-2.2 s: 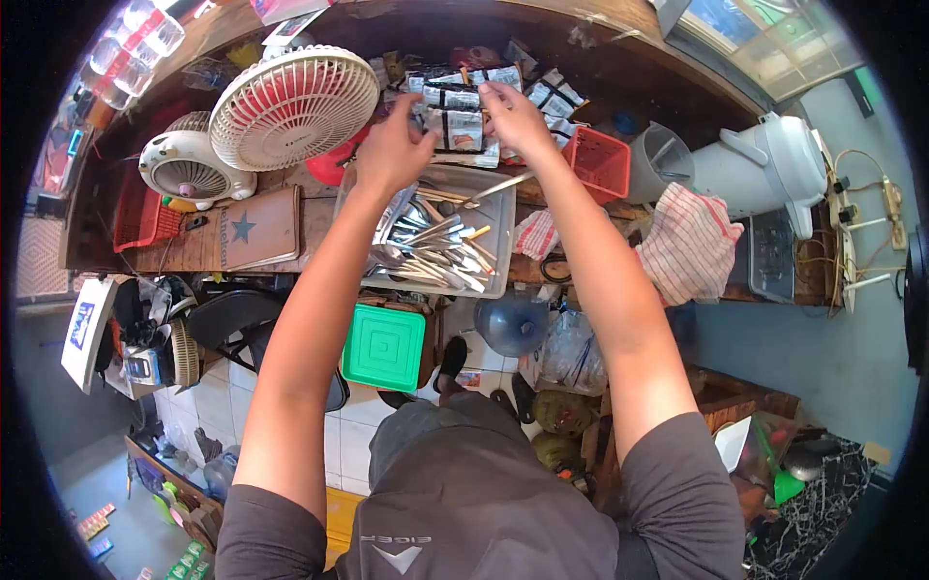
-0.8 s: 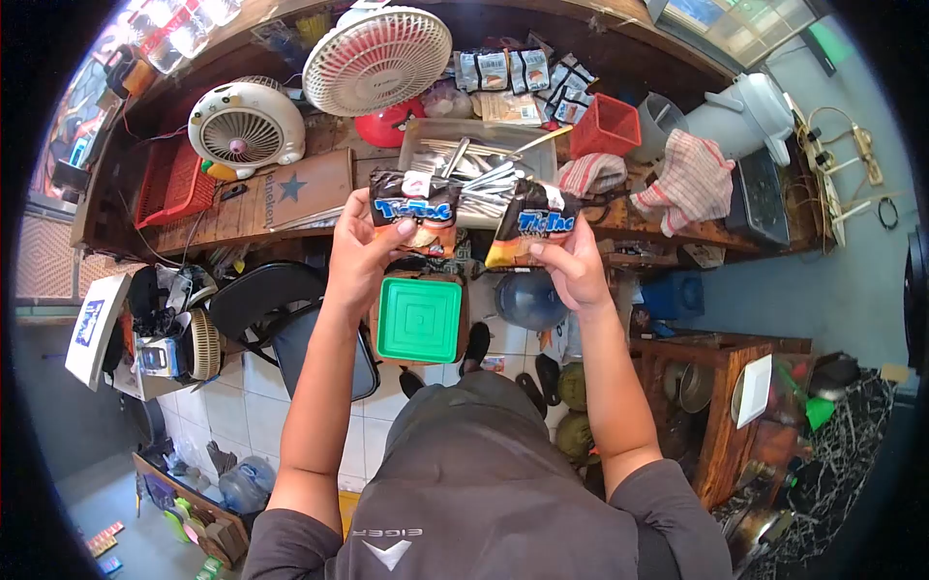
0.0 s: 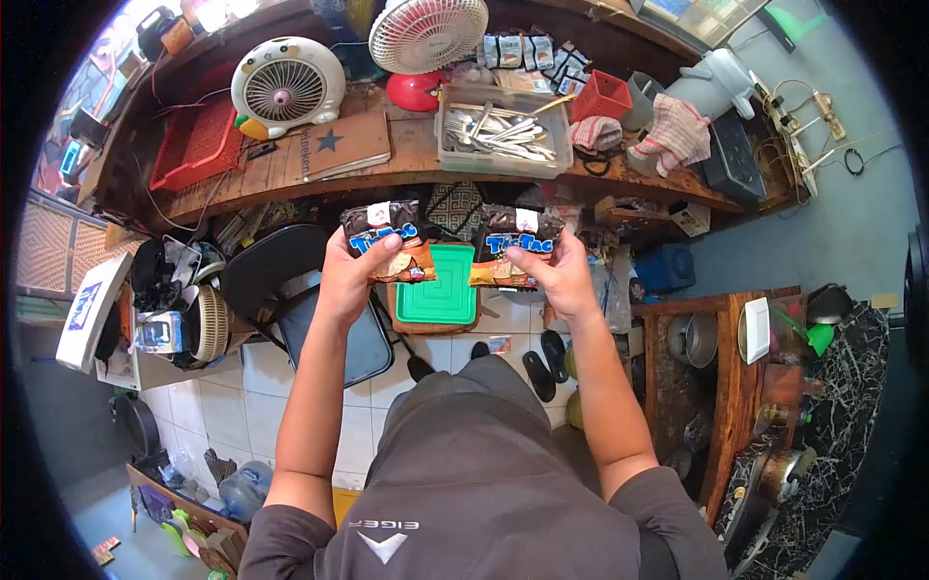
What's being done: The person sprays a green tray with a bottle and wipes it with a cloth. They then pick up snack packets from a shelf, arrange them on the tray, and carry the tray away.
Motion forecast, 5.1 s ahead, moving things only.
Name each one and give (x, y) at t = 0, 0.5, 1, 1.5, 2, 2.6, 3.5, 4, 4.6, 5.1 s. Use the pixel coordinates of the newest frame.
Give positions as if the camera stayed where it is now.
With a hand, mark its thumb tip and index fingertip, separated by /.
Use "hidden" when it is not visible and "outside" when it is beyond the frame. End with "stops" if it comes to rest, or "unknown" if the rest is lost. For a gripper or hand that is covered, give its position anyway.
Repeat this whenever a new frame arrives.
black and orange TicTac snack packet: (388, 241) (497, 243) (503, 266) (386, 274) (406, 263) (419, 250) stops
black and orange TicTac snack packet: (515, 248) (598, 260) (585, 257) (506, 270) (478, 271) (459, 255) stops
left hand: (395, 239)/(390, 220) (513, 237)/(498, 220) (524, 255)/(511, 243) (396, 268)/(391, 260) (406, 263)/(402, 247) (412, 251)/(413, 240) (411, 251)/(419, 233) (411, 253)/(419, 234) (410, 257)/(412, 228) (385, 273)/(370, 246)
right hand: (510, 252)/(517, 227) (602, 262)/(601, 243) (592, 258)/(588, 238) (508, 270)/(509, 254) (479, 274)/(484, 262) (463, 255)/(462, 245) (465, 253)/(460, 239) (463, 253)/(461, 240) (463, 253)/(467, 229) (468, 263)/(473, 239)

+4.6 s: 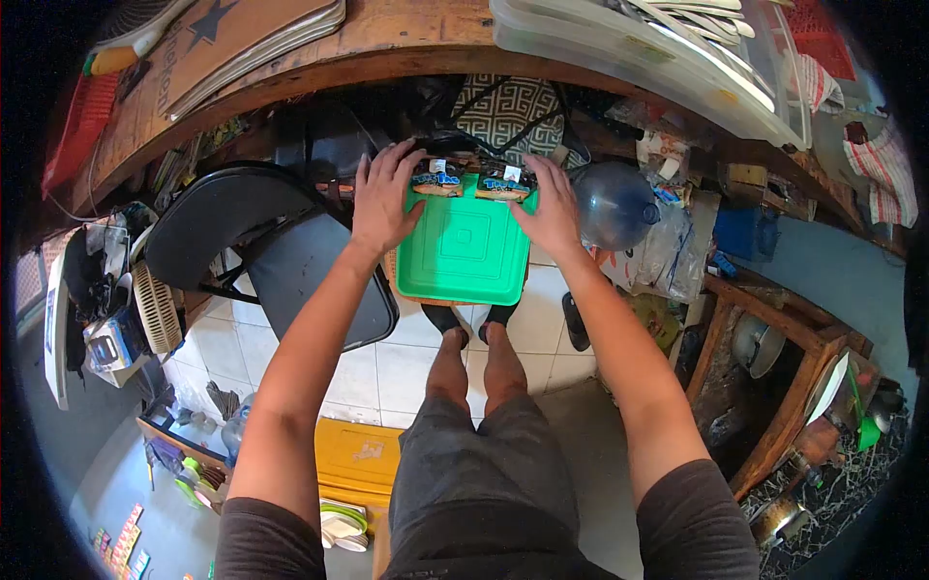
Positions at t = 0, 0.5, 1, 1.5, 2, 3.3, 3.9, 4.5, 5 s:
left hand: (419, 201)/(422, 152) (334, 359)/(289, 289) outside/(263, 546) outside/(593, 445) unknown
right hand: (516, 199)/(527, 160) (554, 394)/(589, 336) outside unknown

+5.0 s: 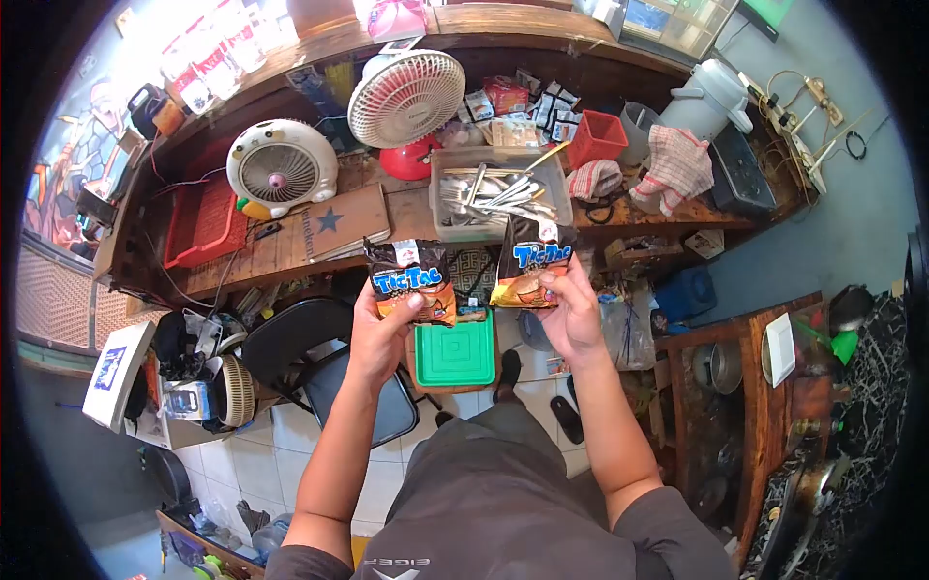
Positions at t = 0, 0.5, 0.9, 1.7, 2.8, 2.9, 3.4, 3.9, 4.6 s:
black and orange TicTac snack packet: (411, 281) (405, 338) (467, 337) (466, 373) (416, 358) (422, 355) (431, 331) (435, 322) (434, 320)
black and orange TicTac snack packet: (531, 264) (531, 330) (572, 336) (553, 346) (477, 345) (481, 343) (473, 326) (474, 320) (471, 318)
left hand: (418, 298)/(406, 268) (412, 346)/(402, 320) (485, 339)/(472, 321) (481, 371)/(465, 356) (414, 359)/(407, 352) (422, 357)/(415, 348) (426, 331)/(425, 321) (427, 323)/(425, 309) (444, 355)/(441, 334)
right hand: (546, 278)/(545, 242) (527, 336)/(538, 303) (571, 338)/(573, 314) (551, 350)/(549, 324) (476, 346)/(481, 336) (479, 345)/(485, 336) (476, 330)/(480, 321) (478, 326)/(480, 315) (465, 349)/(466, 334)

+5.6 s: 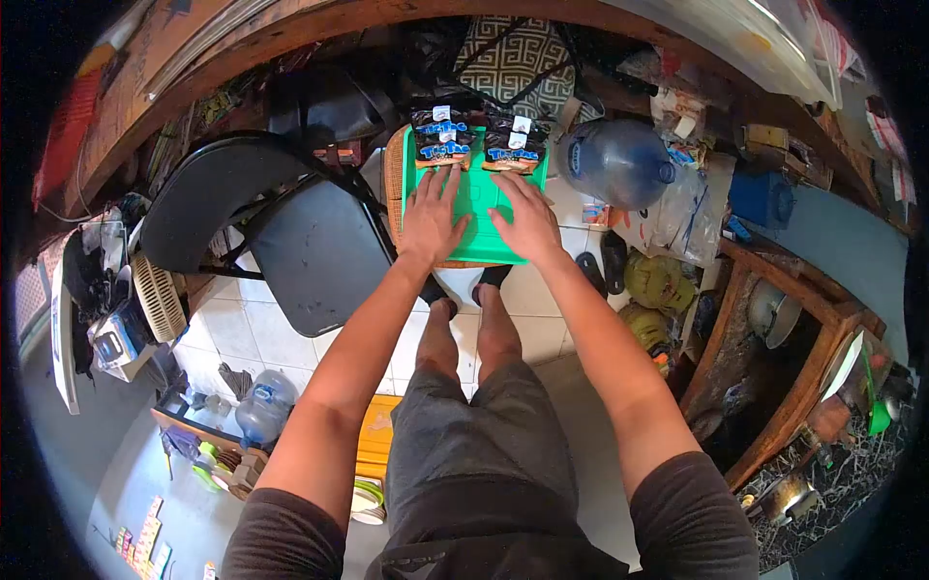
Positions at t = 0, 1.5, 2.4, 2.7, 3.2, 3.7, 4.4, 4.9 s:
left hand: (465, 217)/(456, 164) (463, 222)/(452, 175) (309, 497)/(259, 456) (297, 526)/(263, 488) outside/(431, 544) (742, 522)/(769, 483) outside outside/(313, 532)
right hand: (493, 211)/(497, 176) (492, 226)/(493, 200) outside/(528, 572) outside outside (794, 488)/(825, 450) outside/(789, 568) unknown

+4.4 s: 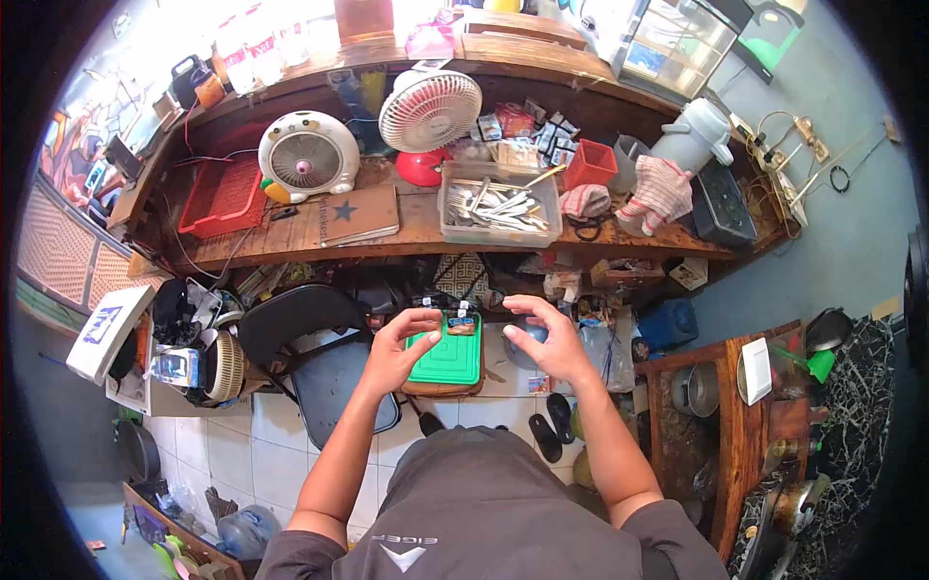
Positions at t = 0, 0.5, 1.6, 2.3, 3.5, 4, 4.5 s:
black and orange TicTac snack packet: (486, 129) (486, 129) (491, 120) (505, 119) (482, 212) (413, 284) (412, 304)
black and orange TicTac snack packet: hidden hidden (552, 136) (550, 137) (561, 206) (481, 300) (489, 316)
left hand: (439, 335)/(439, 316) (414, 305)/(416, 287) (507, 148)/(496, 134) (515, 148)/(510, 136) (473, 203)/(468, 192) (403, 275)/(403, 267) (403, 287)/(408, 282)
right hand: (509, 331)/(509, 303) (483, 305)/(483, 282) (559, 153)/(564, 149) (565, 148)/(563, 139) (573, 184)/(545, 180) (502, 264)/(479, 264) (487, 297)/(491, 294)

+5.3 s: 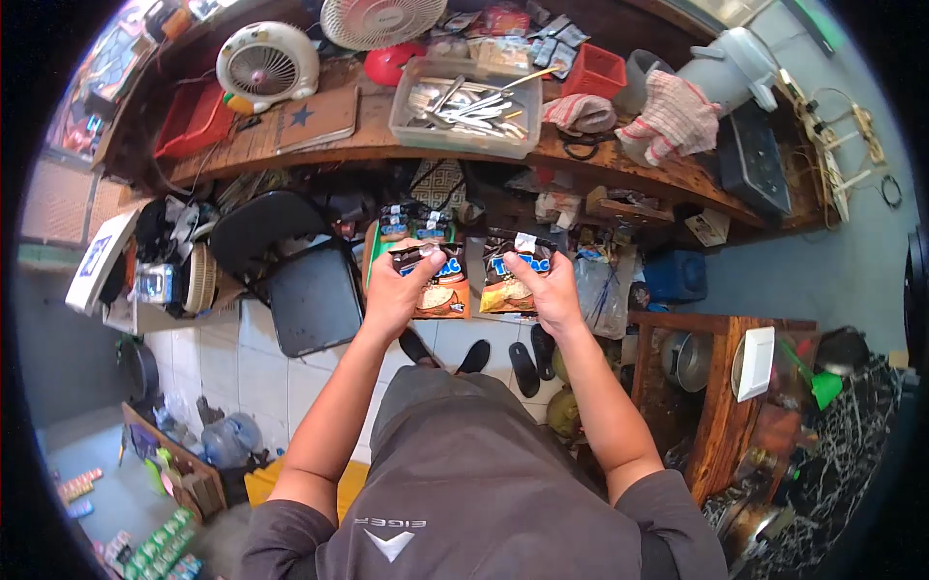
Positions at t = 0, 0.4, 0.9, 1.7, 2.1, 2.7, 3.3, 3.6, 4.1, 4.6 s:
black and orange TicTac snack packet: (433, 280) (399, 290) (311, 264) (379, 239) (390, 239) stops
black and orange TicTac snack packet: (515, 274) (495, 280) (421, 271) (427, 258) (428, 247) stops
left hand: (440, 254)/(437, 254) (398, 272)/(393, 267) (317, 268)/(315, 254) (376, 247)/(377, 234) (382, 243)/(387, 233) (384, 272)/(384, 258) (389, 271)/(391, 251) stops
right hand: (508, 258)/(508, 249) (489, 267)/(490, 254) (407, 266)/(415, 255) (427, 255)/(429, 249) (428, 248)/(427, 239) (427, 242)/(433, 237) (424, 260)/(431, 249) (415, 277)/(421, 262) (415, 273)/(424, 253) (413, 277)/(423, 263)

